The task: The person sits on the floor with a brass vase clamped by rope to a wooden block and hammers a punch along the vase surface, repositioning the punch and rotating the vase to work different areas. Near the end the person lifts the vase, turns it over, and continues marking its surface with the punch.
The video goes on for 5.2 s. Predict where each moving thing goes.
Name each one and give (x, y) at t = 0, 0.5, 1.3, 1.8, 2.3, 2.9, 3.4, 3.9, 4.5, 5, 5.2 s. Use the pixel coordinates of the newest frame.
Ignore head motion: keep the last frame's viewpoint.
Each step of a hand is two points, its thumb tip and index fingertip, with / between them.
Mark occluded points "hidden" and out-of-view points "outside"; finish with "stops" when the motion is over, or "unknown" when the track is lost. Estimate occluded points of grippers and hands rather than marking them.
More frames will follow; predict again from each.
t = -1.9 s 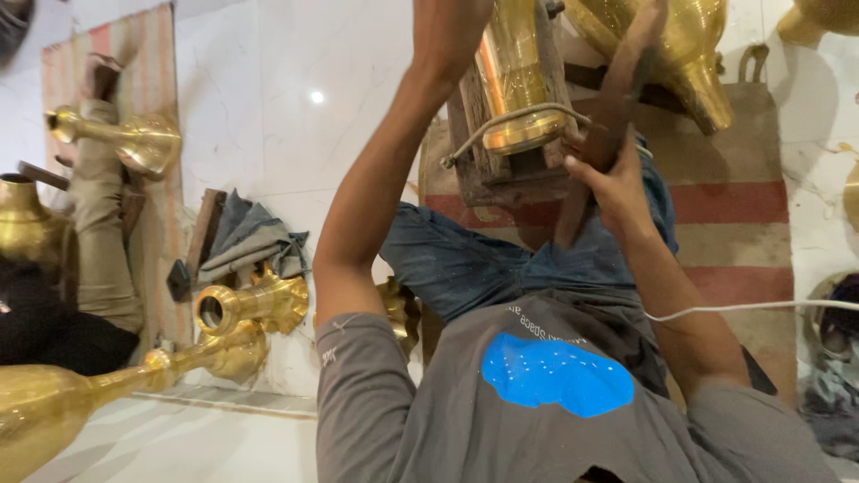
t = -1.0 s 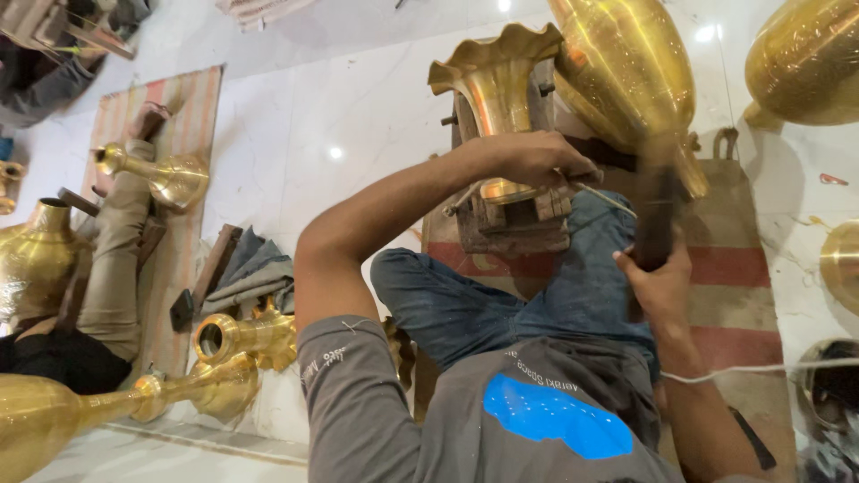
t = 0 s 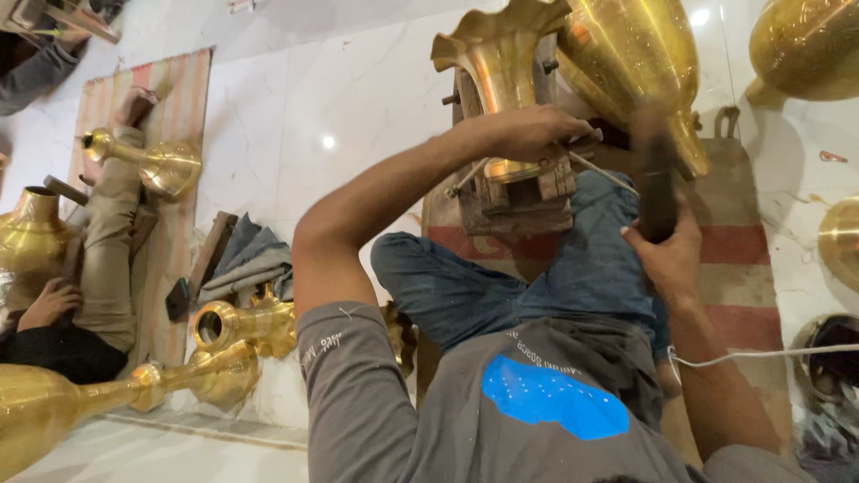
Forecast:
dark wooden mallet bat: (655, 177) (662, 188) (638, 190) (684, 180) (657, 187) (709, 183) (664, 171) (609, 179) (584, 180) (654, 209) (638, 150)
small metal punch: (585, 137) (579, 142) (568, 151) (558, 146) (553, 150) (540, 161) (538, 156) hidden hidden hidden (407, 62)
left hand: (564, 156)/(592, 145) (558, 158)/(592, 140) (549, 166)/(578, 150) (542, 166)/(559, 148) (537, 171)/(560, 151) (531, 175)/(556, 160) (525, 172)/(543, 153) (520, 175)/(533, 162) (508, 170)/(528, 155) unknown
right hand: (631, 225)/(657, 193) (642, 231)/(667, 191) (637, 232)/(672, 203) (650, 221)/(671, 183) (630, 225)/(664, 189) (634, 220)/(661, 205) (629, 213)/(666, 181) (654, 224)/(648, 179) (623, 208)/(643, 177) (648, 229)/(665, 204) (624, 159)/(645, 133)

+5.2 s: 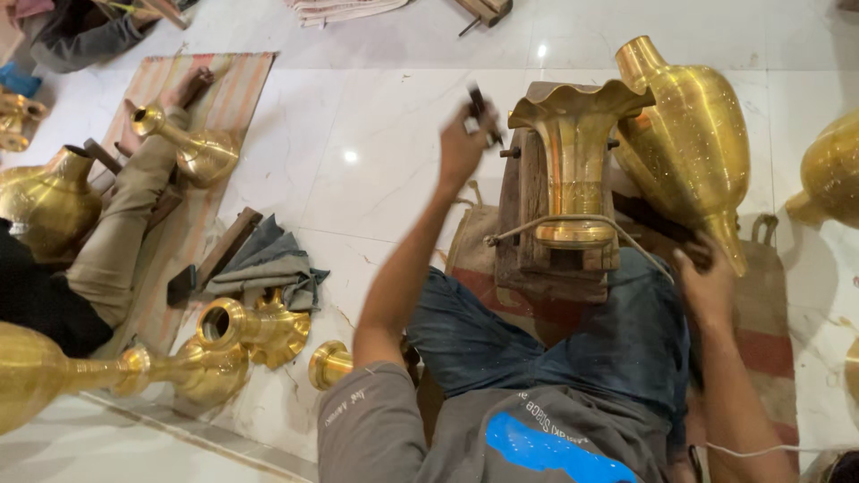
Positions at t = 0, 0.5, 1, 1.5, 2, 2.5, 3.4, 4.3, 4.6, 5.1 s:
dark wooden mallet bat: (687, 244) (692, 277) (698, 310) (703, 343) (732, 284) (751, 279) (688, 261) (767, 269) (728, 279) (666, 263)
small metal punch: (483, 115) (523, 216) (522, 205) (507, 163) (643, 214) (639, 219) (625, 216) (613, 219) (608, 215) (595, 217)
left hand: (494, 107)/(490, 97) (528, 222)/(534, 199) (530, 208)/(531, 188) (530, 170)/(523, 150) (626, 229)/(659, 217) (620, 228)/(653, 220) (607, 232)/(641, 215) (593, 232)/(622, 217) (590, 231)/(615, 219) (582, 232)/(601, 222)
right hand: (673, 250)/(696, 229) (548, 177)/(621, 128) (570, 159)/(596, 128) (710, 297)/(716, 295) (698, 329)/(741, 323) (690, 307)/(721, 298) (688, 305)/(742, 273) (688, 305)/(737, 283) (681, 302)/(733, 281) (693, 295)/(736, 265)

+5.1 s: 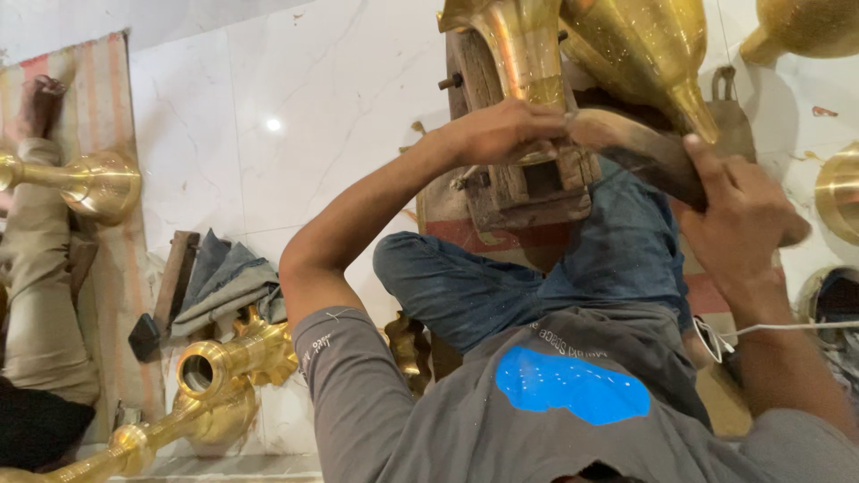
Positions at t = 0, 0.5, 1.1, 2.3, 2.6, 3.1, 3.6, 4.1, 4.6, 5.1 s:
dark wooden mallet bat: (651, 158) (745, 130) (713, 158) (611, 121) (640, 139) (691, 151) (698, 163) (683, 159) (679, 160) (716, 166)
small metal punch: (565, 129) (552, 135) (542, 137) hidden hidden (625, 112) (631, 115) (625, 124) stops
left hand: (555, 151)/(573, 133) (545, 150)/(553, 133) (531, 156)/(550, 133) unknown
right hand: (685, 185)/(727, 140) (674, 183)/(703, 132) (663, 186)/(688, 153) (580, 170)/(595, 121) (606, 191)/(632, 148) (668, 213)/(717, 162) (660, 222)/(701, 175) (675, 220)/(708, 174) (688, 211)/(720, 180) (690, 211)/(725, 177)

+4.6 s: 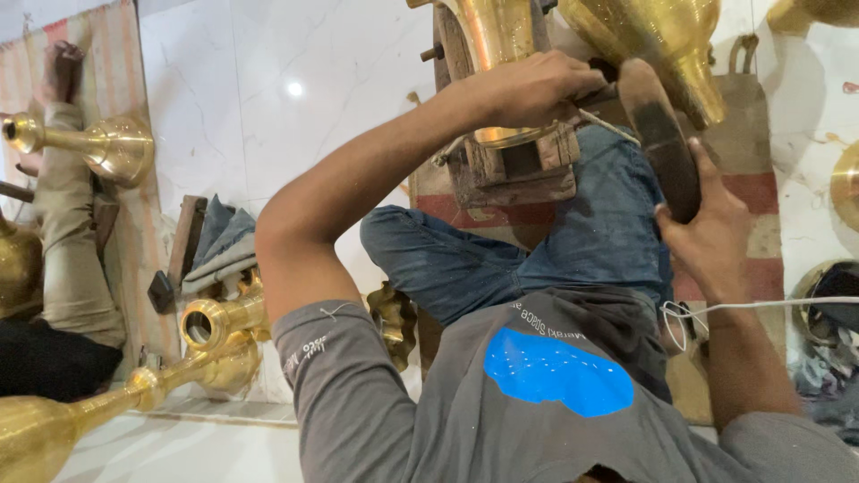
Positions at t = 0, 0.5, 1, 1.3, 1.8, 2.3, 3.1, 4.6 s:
dark wooden mallet bat: (660, 141) (695, 149) (738, 156) (755, 142) (670, 161) (660, 147) (727, 145) (683, 206)
small metal punch: (596, 94) (593, 98) (583, 117) (576, 108) (570, 108) (554, 123) (538, 127) (429, 227)
left hand: (576, 118)/(600, 89) (576, 116)/(594, 97) (562, 133)/(593, 109) (557, 127)/(581, 102) (547, 131)/(577, 109) (536, 136)/(559, 115) (522, 141)/(535, 121) (423, 201)/(435, 194)
right hand: (665, 196)/(701, 165) (664, 196)/(703, 161) (673, 201)/(728, 165) (678, 195)/(711, 171) (650, 208)/(697, 158) (671, 208)/(695, 161) (671, 195)/(690, 145) (665, 185)/(680, 154)

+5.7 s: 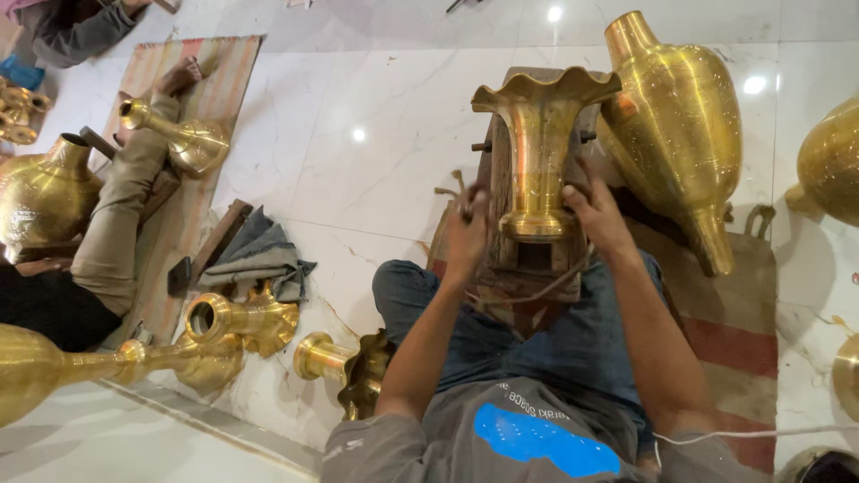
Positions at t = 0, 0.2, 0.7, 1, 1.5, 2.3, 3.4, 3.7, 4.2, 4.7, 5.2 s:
fluted brass vase: (541, 150) (539, 147) (528, 185) (446, 181) (339, 201) stops
fluted brass vase: (346, 366) (346, 366) (346, 366) (346, 366) (346, 366) (331, 364) (484, 206) (532, 173) (539, 180) stops
small metal punch: (467, 204) (465, 142) (413, 194) (354, 209) (325, 248) (367, 346) (384, 181) (444, 104) (469, 157) (638, 186) (606, 204)
left hand: (487, 198)/(484, 187) (480, 133)/(473, 131) (437, 177)/(458, 179) (372, 193)/(387, 194) (313, 225)/(321, 227) (370, 340)/(364, 334) (412, 180)/(412, 191) (470, 109)/(488, 117) (484, 170)/(475, 158) (490, 178)/(479, 160) (535, 181)/(540, 161)
right hand: (565, 187)/(581, 155) (530, 189)/(578, 137) (514, 220)/(559, 163) (464, 224)/(468, 186) (637, 236)/(655, 220) (630, 290)/(664, 269) (509, 241)/(532, 226) (580, 104)/(602, 85) (594, 150)/(636, 101) (589, 193)/(595, 178) (568, 203)/(575, 198)

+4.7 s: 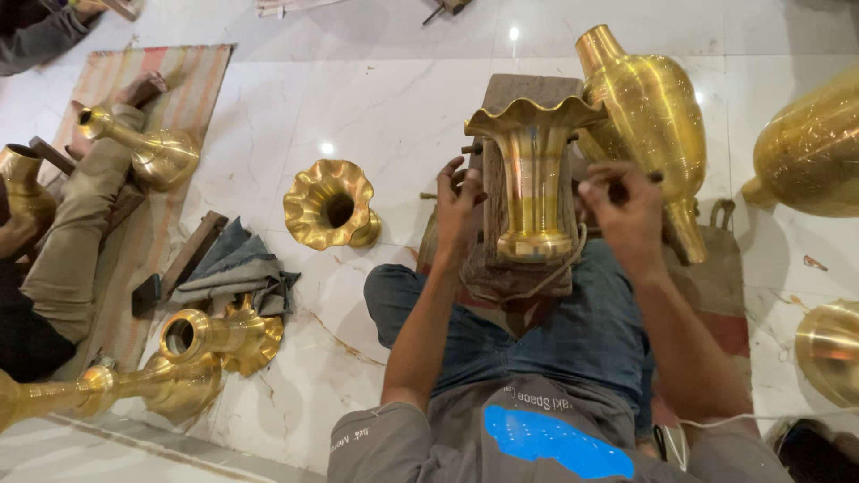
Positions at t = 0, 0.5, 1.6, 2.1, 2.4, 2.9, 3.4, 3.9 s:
small metal punch: (631, 180) (599, 199) (573, 195) (576, 201) (577, 202) (577, 206) (579, 225) (615, 129)
left hand: (488, 178)/(473, 162) (528, 181)/(528, 163) (518, 189)/(519, 174) (516, 191)/(521, 178) (516, 191)/(521, 179) (517, 190)/(522, 177) (517, 191)/(520, 177) (521, 190)/(528, 176)
right hand: (585, 188)/(590, 173) (563, 199)/(570, 195) (552, 199)/(581, 208) (552, 202)/(583, 212) (551, 206)/(583, 215) (551, 214)/(583, 220) (551, 227)/(582, 232) (571, 153)/(574, 135)

